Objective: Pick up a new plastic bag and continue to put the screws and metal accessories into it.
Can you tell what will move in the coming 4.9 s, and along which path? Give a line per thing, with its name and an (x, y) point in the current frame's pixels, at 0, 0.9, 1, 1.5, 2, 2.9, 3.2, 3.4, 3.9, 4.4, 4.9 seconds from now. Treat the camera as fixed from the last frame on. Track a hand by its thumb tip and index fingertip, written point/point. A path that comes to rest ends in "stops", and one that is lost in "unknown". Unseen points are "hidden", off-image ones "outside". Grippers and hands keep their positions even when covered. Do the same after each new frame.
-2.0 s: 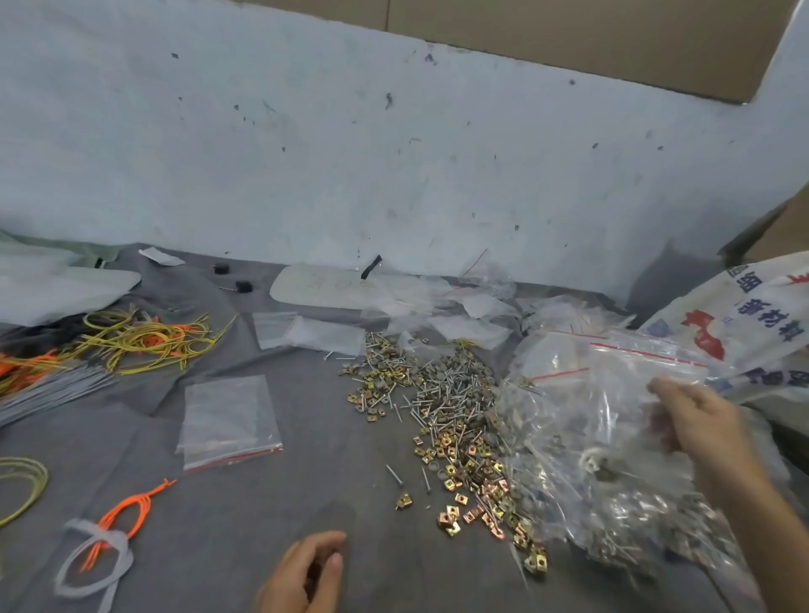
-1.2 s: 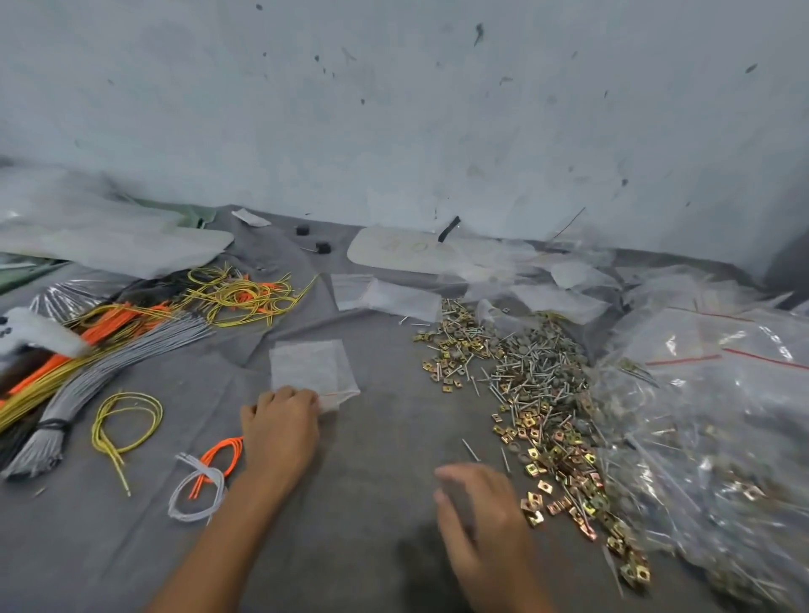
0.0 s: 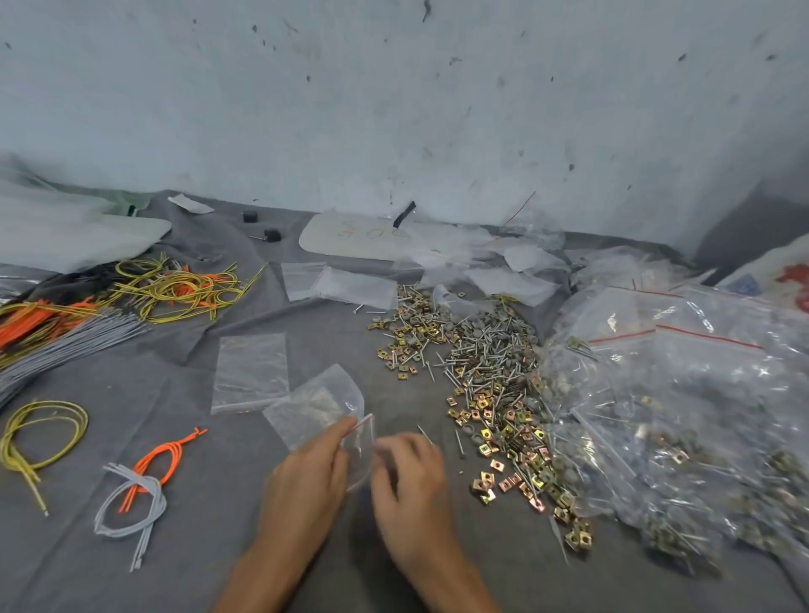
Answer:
small clear zip bag: (322, 420) (340, 400) (340, 400) (342, 397) (344, 396) (335, 396) (339, 401) stops
square brass clip nut: (424, 472) (424, 472) (424, 470) (424, 459) (424, 448) (369, 413) (368, 422) stops
left hand: (339, 451)/(356, 416) (360, 417)/(368, 394) stops
right hand: (376, 459)/(368, 450) (423, 419)/(417, 422) (415, 441)/(413, 440) (419, 458)/(410, 441) (427, 455)/(415, 433) (372, 415)/(366, 398) (455, 424)/(443, 415) (427, 450)/(425, 439) (448, 402)/(451, 397) (462, 404)/(450, 400) (470, 404)/(461, 398)

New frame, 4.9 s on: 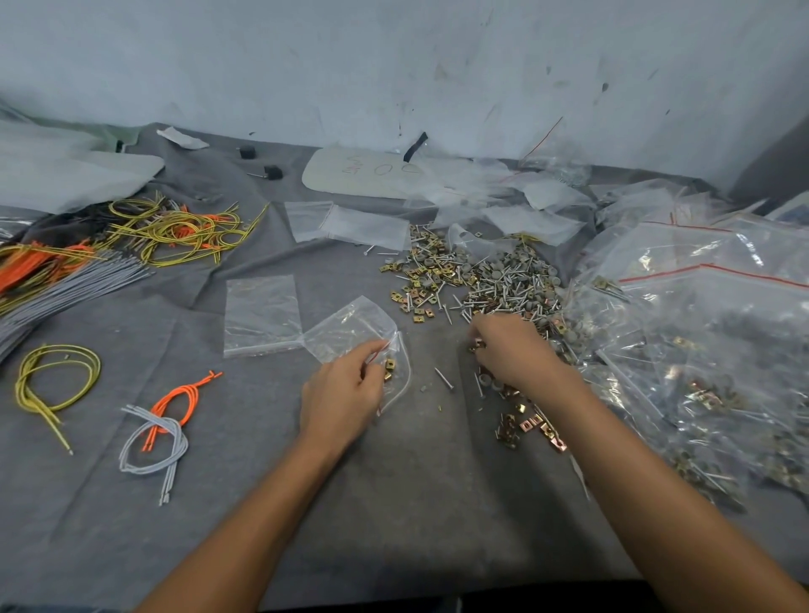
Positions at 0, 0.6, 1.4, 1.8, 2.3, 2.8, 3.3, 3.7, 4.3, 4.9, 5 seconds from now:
silver screw: (444, 378) (444, 378) (444, 378) (444, 378) (444, 378) (444, 378) (444, 378) (444, 378) (444, 378) (436, 379) (428, 369)
right hand: (489, 347)/(480, 341) (486, 359)/(471, 357) (408, 355)/(400, 352) (410, 348)/(399, 341) (502, 350)/(479, 347) (442, 354)/(437, 354) (406, 385)/(412, 381) (417, 358)/(408, 349) (481, 345)/(478, 353) (443, 372)/(451, 374) (436, 368)/(443, 374)

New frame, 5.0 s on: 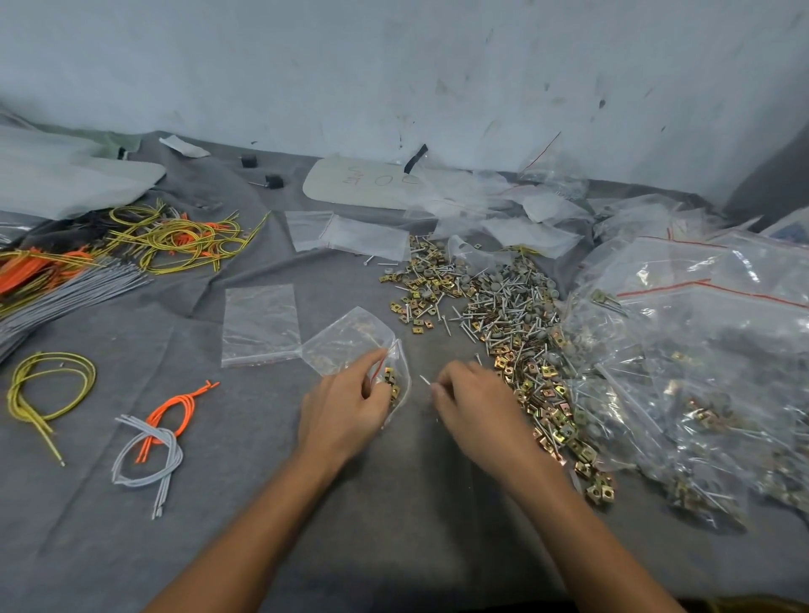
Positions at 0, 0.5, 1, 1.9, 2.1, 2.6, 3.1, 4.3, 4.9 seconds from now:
left hand: (381, 378)/(383, 341) (393, 396)/(397, 342) (403, 395)/(398, 352) (401, 396)/(400, 347) (400, 394)/(399, 347) (397, 395)/(398, 345) (393, 394)/(396, 340) (399, 394)/(397, 345) (399, 397)/(400, 350)
right hand: (435, 380)/(442, 386) (447, 381)/(448, 383) (453, 392)/(455, 398) (482, 358)/(485, 370) (426, 381)/(433, 390) (447, 322)/(453, 323) (456, 319)/(456, 328) (408, 395)/(411, 393) (430, 378)/(436, 369)

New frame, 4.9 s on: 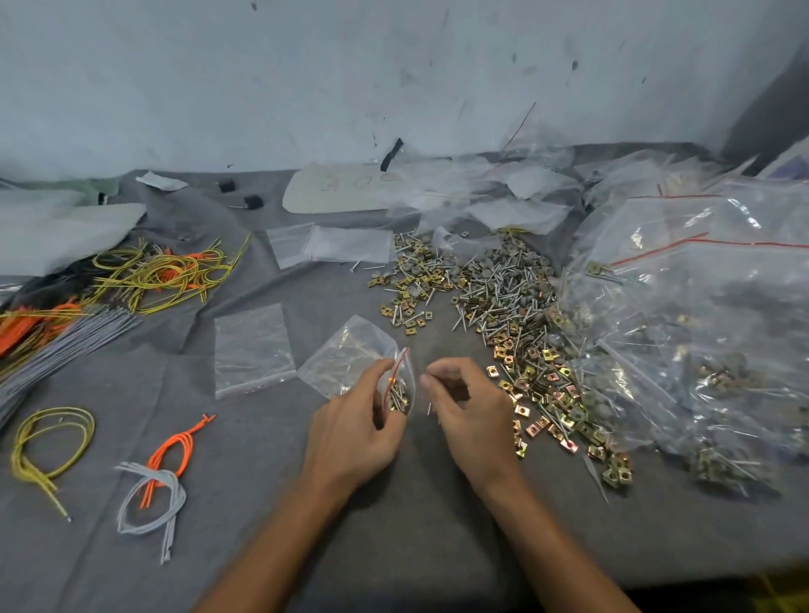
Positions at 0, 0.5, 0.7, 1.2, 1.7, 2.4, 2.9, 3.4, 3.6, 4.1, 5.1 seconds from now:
right hand: (425, 381)/(429, 371) (427, 380)/(415, 366) (438, 392)/(433, 352) (420, 381)/(412, 379) (409, 396)/(401, 391) (460, 426)/(441, 420) (502, 395)/(492, 386) (474, 384)/(465, 375) (469, 373)/(456, 365) (440, 378)/(428, 367) (410, 460)/(411, 442)

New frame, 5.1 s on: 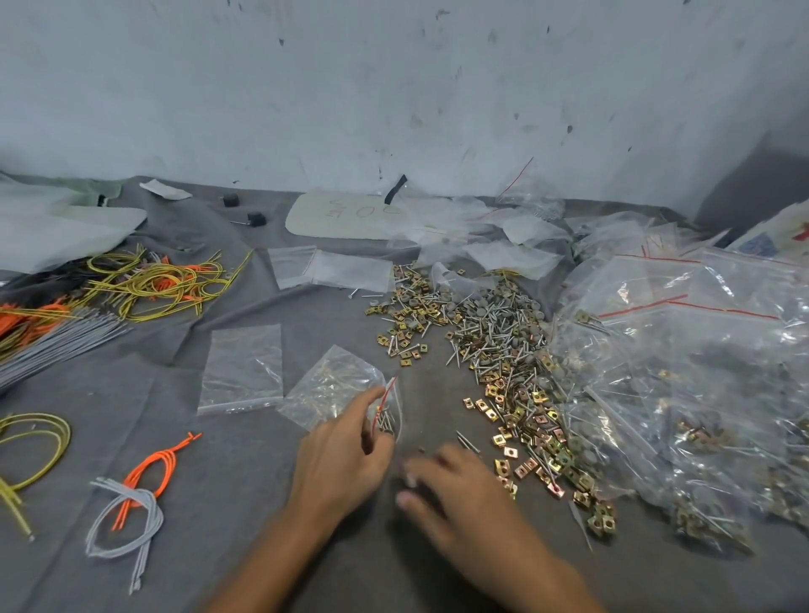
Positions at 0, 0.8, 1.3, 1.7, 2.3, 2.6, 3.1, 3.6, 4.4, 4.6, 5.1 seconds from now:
right hand: (401, 495)/(402, 476) (424, 334)/(416, 329) (415, 318)/(414, 324) (410, 320)/(416, 326) (400, 334)/(404, 329) (395, 331)/(396, 327) (417, 346)/(418, 339) (384, 429)/(396, 426) (426, 379)/(429, 386) (385, 421)/(387, 420) (416, 311)/(405, 311)

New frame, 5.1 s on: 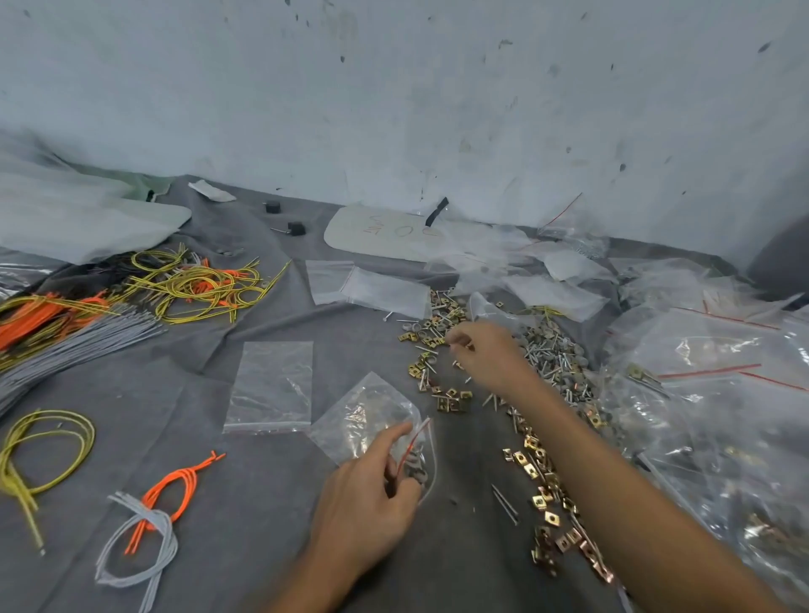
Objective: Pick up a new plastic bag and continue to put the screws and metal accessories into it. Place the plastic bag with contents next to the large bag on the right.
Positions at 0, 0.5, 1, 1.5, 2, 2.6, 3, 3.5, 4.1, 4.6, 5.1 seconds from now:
small clear zip bag: (373, 425) (369, 420) (369, 422) (368, 426) (382, 435) (451, 462) outside outside outside outside outside
left hand: (410, 484)/(420, 424) (405, 476)/(414, 417) (406, 471)/(408, 417) (423, 490)/(414, 423) (419, 520)/(397, 511) (392, 447)/(395, 432) (449, 513)/(451, 484) outside/(497, 611) (423, 578)/(394, 540) (451, 536)/(441, 495) (307, 465)/(311, 440)
right hand: (455, 345)/(443, 342) (457, 332)/(448, 338) (445, 423)/(444, 412) (418, 473)/(412, 449) (430, 439)/(425, 421) (503, 394)/(490, 381) (539, 519)/(513, 437) outside/(564, 612) outside (765, 611)/outside outside

